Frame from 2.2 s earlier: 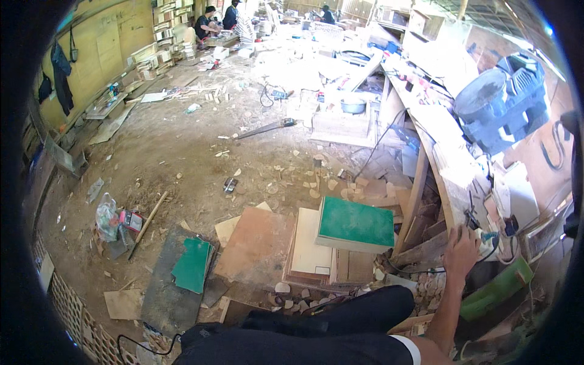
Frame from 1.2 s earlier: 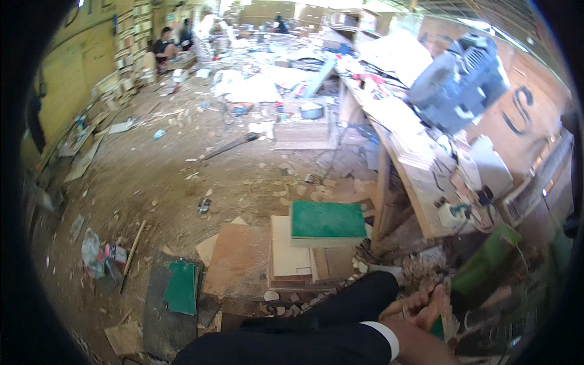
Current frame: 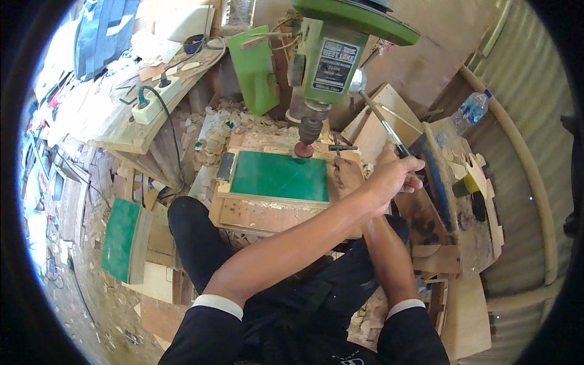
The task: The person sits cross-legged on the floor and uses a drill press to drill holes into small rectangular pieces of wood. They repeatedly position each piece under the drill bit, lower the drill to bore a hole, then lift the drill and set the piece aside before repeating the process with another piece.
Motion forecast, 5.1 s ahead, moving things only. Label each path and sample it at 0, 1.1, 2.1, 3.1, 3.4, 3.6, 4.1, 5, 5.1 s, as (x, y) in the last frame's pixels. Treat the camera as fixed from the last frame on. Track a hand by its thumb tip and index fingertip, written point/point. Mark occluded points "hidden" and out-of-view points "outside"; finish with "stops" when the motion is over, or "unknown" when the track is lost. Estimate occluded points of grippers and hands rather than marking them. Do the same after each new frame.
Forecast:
black T-shaped chuck key: (339, 149) (327, 153) (350, 146) (352, 148) (355, 147) (327, 153) (466, 241) (468, 250) (468, 251)
three-spoke drill press feed handle: (363, 93) (362, 93) (362, 93) (361, 93) (362, 92) (362, 92) (369, 97) (360, 79) (359, 80)
left hand: (421, 160)/(411, 154) (425, 161)/(415, 155) (420, 164)/(408, 156) (421, 163)/(408, 155) (420, 162)/(410, 153) (416, 162)/(410, 154) (387, 164)/(391, 155) (356, 188)/(358, 169) (337, 204)/(344, 189)
right hand: (336, 167)/(334, 166) (339, 163)/(341, 167) (352, 160)/(356, 158) (336, 171)/(341, 169) (339, 169)/(345, 168) (342, 172)/(345, 168) (458, 249)/(452, 255) (415, 25)/(417, 31) (421, 33)/(419, 42)

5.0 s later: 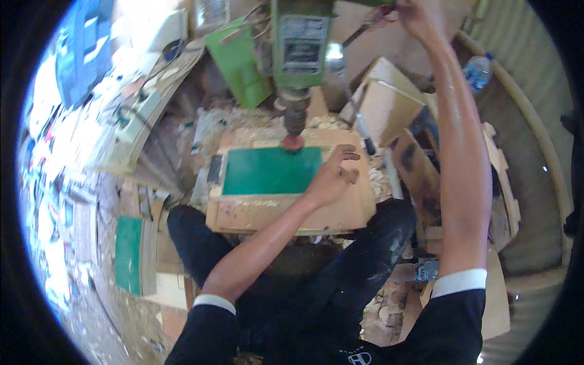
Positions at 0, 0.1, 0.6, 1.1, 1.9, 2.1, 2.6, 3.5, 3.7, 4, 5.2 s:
green laminated plywood board: (271, 171) (271, 171) (270, 171) (270, 171) (271, 170) (270, 171) (270, 171) (286, 195) (288, 197) (275, 191) (270, 199)
left hand: (355, 175)/(355, 154) (337, 193)/(343, 176) (320, 199)/(326, 196) (322, 199)/(326, 195) (322, 198)/(326, 195) (323, 198)/(327, 195) (321, 199)/(330, 191) (252, 185)/(233, 179) (254, 192)/(231, 185) (323, 211)/(321, 186) (320, 199)/(326, 181)
right hand: outside outside/(402, 4) (404, 106)/(405, 102) (355, 129)/(362, 126) (348, 120)/(354, 118) (392, 131)/(394, 126) outside outside outside outside outside

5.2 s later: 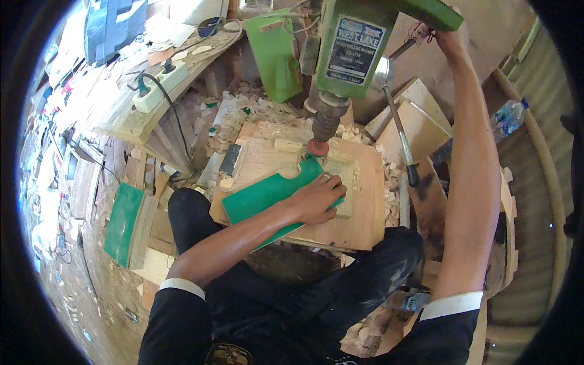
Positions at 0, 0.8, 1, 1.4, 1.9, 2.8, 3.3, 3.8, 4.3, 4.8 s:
green laminated plywood board: (281, 201) (279, 202) (278, 203) (278, 204) (277, 204) (279, 207) (277, 205) (276, 205) (271, 205) (270, 206)
left hand: (331, 211)/(341, 194) (327, 215)/(336, 199) (327, 215)/(337, 199) (327, 215)/(337, 198) (326, 216)/(337, 200) (331, 214)/(341, 201) (331, 212)/(339, 199) (329, 213)/(339, 199) (324, 212)/(335, 196) (308, 221)/(287, 173)
right hand: (434, 8)/(438, 8) (473, 44)/(469, 44) (473, 88)/(471, 89) (451, 135)/(454, 132) (433, 153)/(440, 150) (468, 98)/(467, 102) (472, 65)/(468, 70) (471, 57)/(467, 66) (454, 13)/(451, 27) (455, 13)/(454, 27)

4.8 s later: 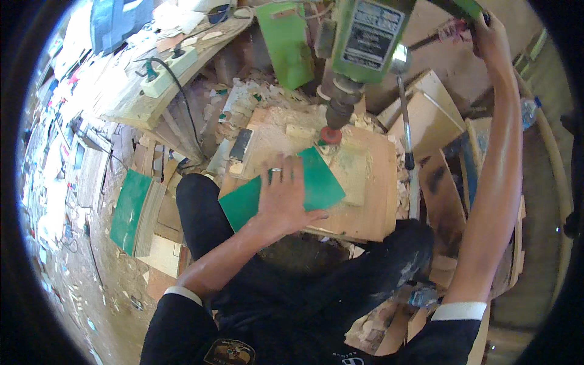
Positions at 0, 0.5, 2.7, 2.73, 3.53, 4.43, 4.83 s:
left hand: (319, 209)/(299, 160) (312, 215)/(294, 166) (324, 209)/(320, 165) (326, 208)/(321, 166) (335, 200)/(345, 175) (332, 209)/(348, 187) (331, 210)/(349, 187)
right hand: (471, 5)/(469, 19) (468, 1)/(467, 17) (467, 4)/(463, 15) (468, 4)/(464, 15) (470, 2)/(467, 16) (491, 91)/(485, 96) (474, 129)/(472, 133)

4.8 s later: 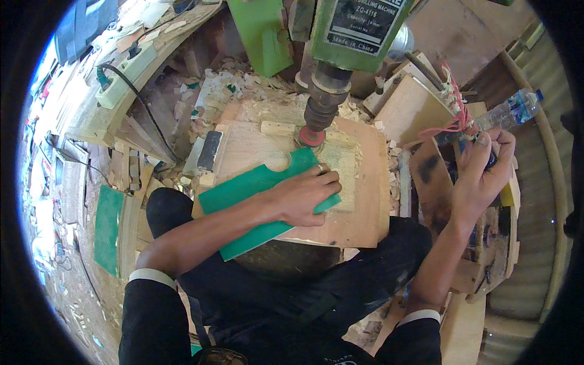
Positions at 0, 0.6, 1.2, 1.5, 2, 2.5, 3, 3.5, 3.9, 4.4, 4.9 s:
green laminated plywood board: (268, 202) (268, 201) (268, 202) (267, 202) (266, 203) (267, 203) (267, 203) (267, 203) (271, 204) (268, 204) (260, 216)
three-spoke drill press feed handle: (404, 47) (404, 50) (402, 49) (404, 49) (402, 47) (401, 47) (399, 43) (399, 39) (395, 40) (404, 43) (395, 43)
left hand: (318, 215)/(337, 189) (319, 214)/(335, 189) (319, 214)/(333, 189) (319, 214)/(333, 188) (318, 214)/(334, 188) (318, 213)/(332, 188) (318, 213)/(333, 186) (320, 219)/(336, 193) (320, 222)/(336, 195) (320, 220)/(333, 194) (314, 237)/(333, 210)
right hand: (486, 131)/(483, 136) (462, 148)/(464, 147) (445, 156)/(449, 152) (444, 157)/(449, 153) (435, 160)/(435, 151) (418, 157)/(415, 148) (403, 152)/(405, 148) (388, 136)/(389, 136) (391, 143)/(393, 142) (512, 79)/(493, 74) outside

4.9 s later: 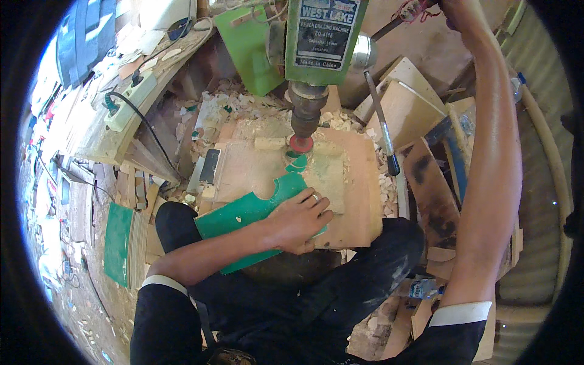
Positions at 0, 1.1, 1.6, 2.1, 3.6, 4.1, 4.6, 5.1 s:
green laminated plywood board: (259, 224) (315, 188) (285, 207) (274, 203) (279, 200) (269, 215) (264, 211) (266, 210)
three-spoke drill press feed handle: (368, 53) (386, 54) (377, 55) (370, 51) (372, 53) stops
small green plywood offcut: (297, 164) (381, 135) (380, 100) hidden hidden hidden hidden hidden
left hand: (310, 241)/(326, 214) (379, 247)/(387, 228) (349, 258)/(357, 243) (346, 245)/(351, 232) (270, 225)/(266, 164) (261, 219)/(248, 192) (259, 209)/(251, 194) (259, 210)/(249, 188)
right hand: outside (419, 134)/(414, 128) (457, 62)/(442, 61) (464, 14)/(460, 27) (460, 22)/(456, 35) (460, 24)/(457, 37) (462, 25)/(460, 38) (460, 28)/(459, 42)

